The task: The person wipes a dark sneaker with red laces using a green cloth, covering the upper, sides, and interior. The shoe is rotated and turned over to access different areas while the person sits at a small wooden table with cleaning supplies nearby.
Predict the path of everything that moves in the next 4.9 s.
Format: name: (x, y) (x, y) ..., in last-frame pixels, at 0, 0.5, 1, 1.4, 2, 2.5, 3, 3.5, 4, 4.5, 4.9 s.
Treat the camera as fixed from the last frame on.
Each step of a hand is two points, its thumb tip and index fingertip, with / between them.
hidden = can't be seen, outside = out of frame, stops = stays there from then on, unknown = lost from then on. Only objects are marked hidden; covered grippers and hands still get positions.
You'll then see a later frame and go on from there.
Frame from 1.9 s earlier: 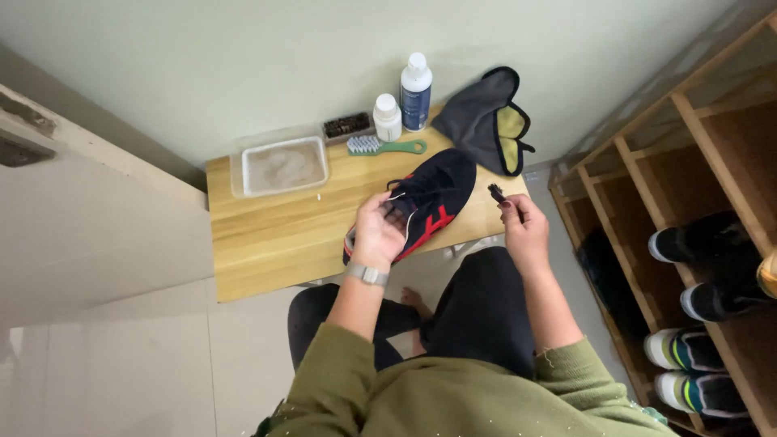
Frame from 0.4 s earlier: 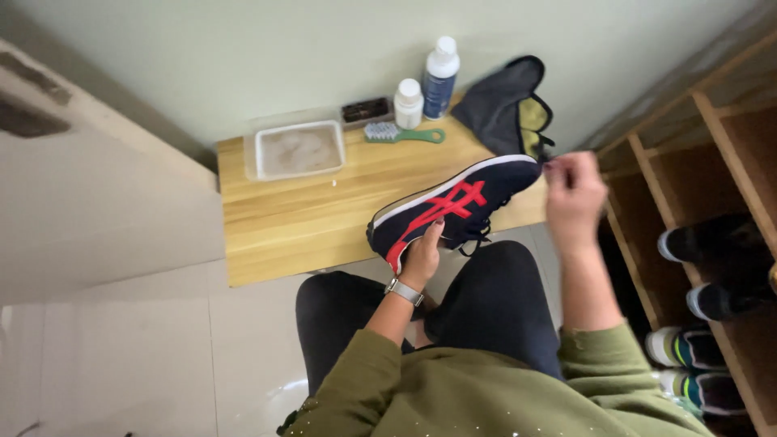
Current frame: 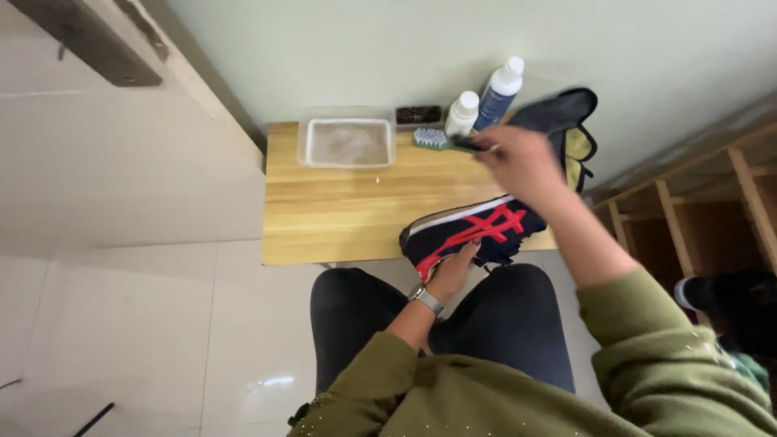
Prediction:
dark navy sneaker with red stripes: (474, 231) (477, 227) (476, 222) (479, 219) (470, 212) (473, 208) (476, 201) (460, 211) (453, 214) (460, 211) (466, 210)
green and gray cloth: (561, 131) (561, 131) (550, 137) (766, 213) (493, 211) (493, 207) (499, 200) (532, 204) (525, 207) (533, 200) (543, 202)
thin black brush: (483, 148) (452, 157) stops
left hand: (485, 238)/(483, 253) (469, 247)/(475, 240) (460, 245)/(466, 236) (468, 240)/(468, 230) (461, 214)/(464, 222) (476, 214)/(478, 209) (475, 216)/(477, 207) (437, 217)/(454, 213) (453, 226)/(458, 209) (466, 216)/(475, 206) (458, 211)/(464, 205)
right hand: (482, 155)/(476, 142) (479, 144)/(471, 134) (558, 151)/(567, 149) outside (504, 237)/(481, 202) (513, 240)/(486, 208) (532, 212)/(504, 176) (498, 200)/(507, 169) (508, 157)/(511, 182) (477, 237)/(508, 208) (550, 219)/(550, 215)

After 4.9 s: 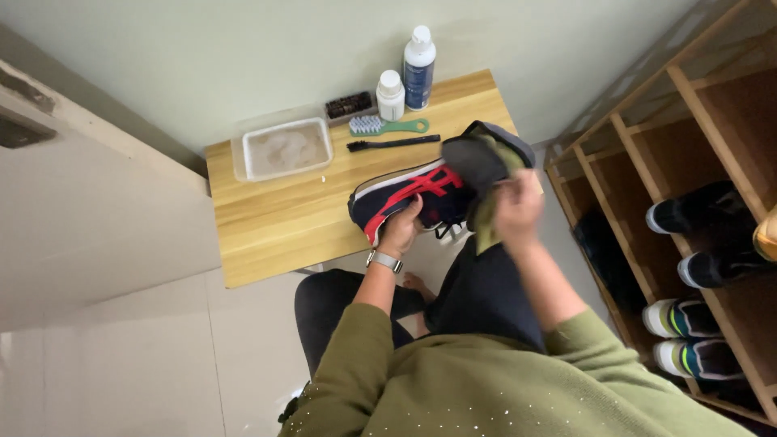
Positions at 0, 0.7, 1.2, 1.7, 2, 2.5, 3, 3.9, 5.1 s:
green and gray cloth: (492, 170) (501, 175) (514, 152) (480, 178) (481, 187) (453, 183) (463, 182) (459, 189) (472, 177)
left hand: (418, 195)/(425, 187) (427, 202)/(432, 191) (463, 217)/(448, 239) (435, 240)/(436, 221) (440, 240)/(448, 204) (384, 162)/(416, 145) (441, 175)/(432, 165) (407, 165)/(414, 160) (414, 159)/(428, 154)
right hand: (507, 184)/(505, 181) (469, 144)/(467, 146) (569, 90)/(554, 107) (405, 182)/(418, 186) (418, 159)/(431, 183) (415, 191)/(414, 151) (411, 156)/(420, 162) (422, 182)/(430, 169) (435, 141)/(446, 176)

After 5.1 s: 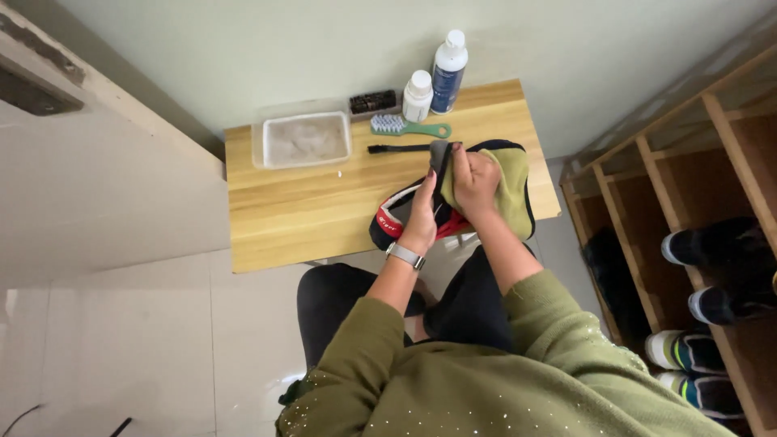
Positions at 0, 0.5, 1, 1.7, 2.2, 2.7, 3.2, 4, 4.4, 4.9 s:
green and gray cloth: (489, 186) (593, 161) (504, 184) (563, 155) (515, 169) (512, 183) (525, 185) (519, 207) (524, 201) (527, 196)
left hand: (434, 162)/(448, 157) (424, 172)/(441, 171) (438, 164)/(452, 167) (437, 175)/(441, 170) (449, 177)/(448, 170) (451, 180)/(444, 172) (455, 182)/(444, 171) (463, 186)/(445, 175) (472, 180)/(449, 171) (449, 253)/(440, 223)
right hand: (457, 145)/(464, 181) (545, 171)/(533, 172) (451, 147)/(467, 175) (579, 124)/(559, 112) (506, 131)/(495, 137) (485, 174)/(502, 142) (536, 150)/(547, 141) (508, 197)/(499, 193) (526, 167)/(520, 153) (524, 155)/(520, 166)

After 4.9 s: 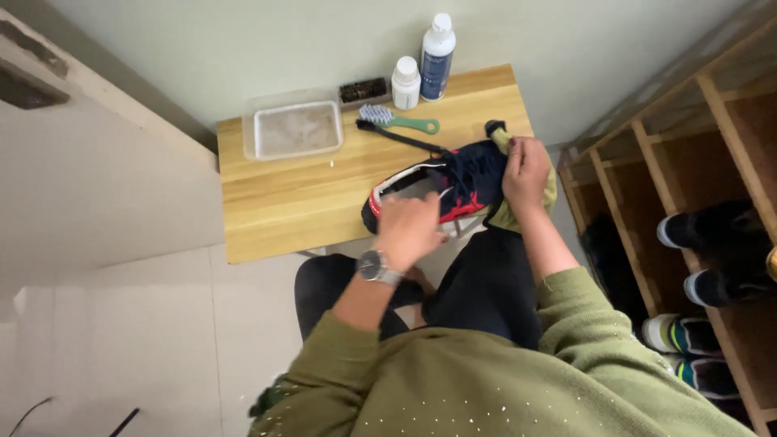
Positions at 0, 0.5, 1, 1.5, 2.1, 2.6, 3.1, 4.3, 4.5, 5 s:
dark navy sneaker with red stripes: (443, 187) (453, 181) (445, 173) (447, 170) (450, 170) (444, 176) (438, 181) (440, 180) (448, 169) (438, 180)
green and gray cloth: (520, 180) (534, 175) (498, 194) (457, 217) (467, 207) (542, 145) (495, 163) (490, 163) (447, 185) (492, 166)
left hand: (441, 238)/(431, 208) (425, 194)/(419, 183) (412, 186)/(414, 190) (412, 186)/(412, 194) (413, 187)/(413, 190) (414, 189)/(414, 192) (413, 186)/(414, 190) (409, 186)/(410, 195) (400, 190)/(399, 197) (410, 189)/(412, 194)
right hand: (516, 138)/(513, 149) (580, 148)/(576, 135) (451, 198)/(448, 196) (421, 233)/(405, 225) (431, 225)/(424, 221) (602, 85)/(589, 94) (458, 137)/(458, 139) (483, 138)/(484, 143) (426, 214)/(424, 209) (503, 103)/(497, 105)

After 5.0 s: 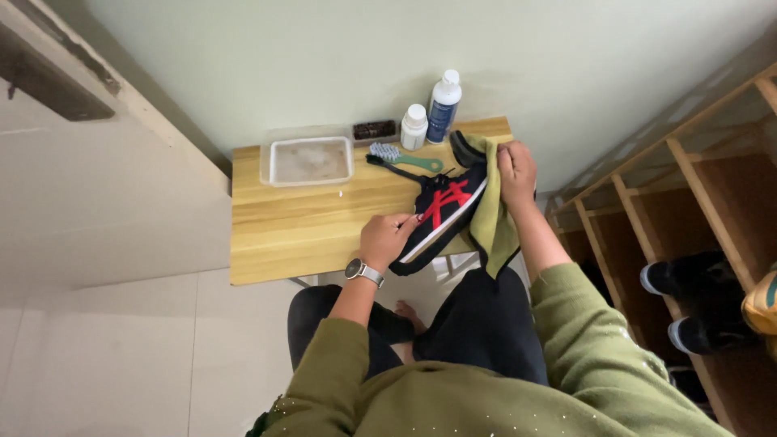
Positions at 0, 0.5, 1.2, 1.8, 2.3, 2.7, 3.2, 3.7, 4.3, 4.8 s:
dark navy sneaker with red stripes: (444, 212) (452, 199) (443, 215) (451, 201) (454, 200) (451, 195) (457, 194) (458, 213) (458, 226) (464, 224)
green and gray cloth: (493, 204) (436, 230) (454, 215) (433, 236) (483, 225) (587, 211) (595, 205) (520, 193) (512, 212) (559, 187)
left hand: (419, 219)/(419, 224) (402, 221)/(401, 230) (415, 219)/(411, 233) (413, 223)/(407, 236) (441, 220)/(424, 225) (463, 207)/(425, 179) (440, 160)/(449, 171) (472, 201)/(481, 199) (457, 216)/(469, 210) (482, 230)/(482, 211)
right hand: (504, 148)/(498, 150) (425, 249)/(422, 247) (457, 206)/(460, 208) (452, 222)/(448, 221) (528, 223)/(520, 221) (635, 208)/(612, 192) (646, 203)/(628, 180) (483, 182)/(479, 184) (460, 203)/(461, 209) (620, 185)/(594, 158)

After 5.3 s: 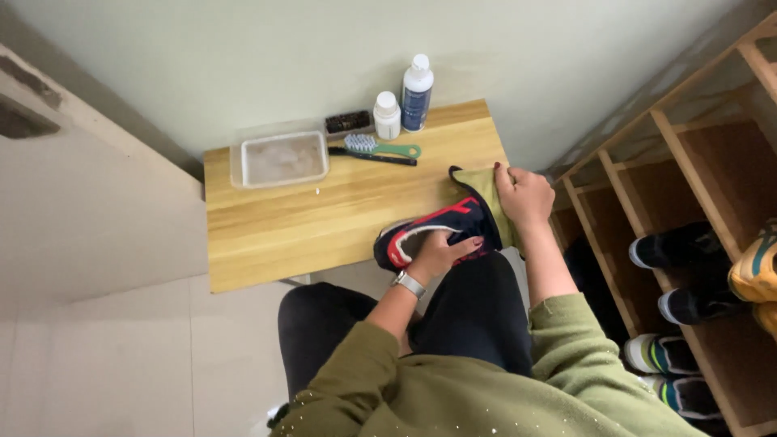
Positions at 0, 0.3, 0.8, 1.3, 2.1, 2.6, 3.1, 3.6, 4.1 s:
dark navy sneaker with red stripes: (447, 227) (456, 231) (431, 219) (437, 221) (430, 219) (443, 206) (454, 213) (437, 223) (438, 226)
green and gray cloth: (495, 204) (522, 202) (497, 200) (540, 186) (456, 177) (465, 193) (445, 215) (599, 197) (504, 198)
left hand: (482, 242)/(481, 227) (494, 247)/(495, 234) (467, 244)/(460, 224) (465, 241)/(461, 225) (465, 236)/(453, 216) (452, 242)/(444, 222) (454, 250)/(452, 235) (461, 249)/(454, 218) (473, 247)/(456, 238)
right hand: (494, 168)/(502, 184) (548, 169)/(539, 193) (516, 162)/(513, 188) (590, 142)/(572, 144) (445, 172)/(443, 164) (385, 175)/(400, 185) (373, 234)/(370, 216) (694, 172)/(670, 145) (505, 168)/(508, 194)

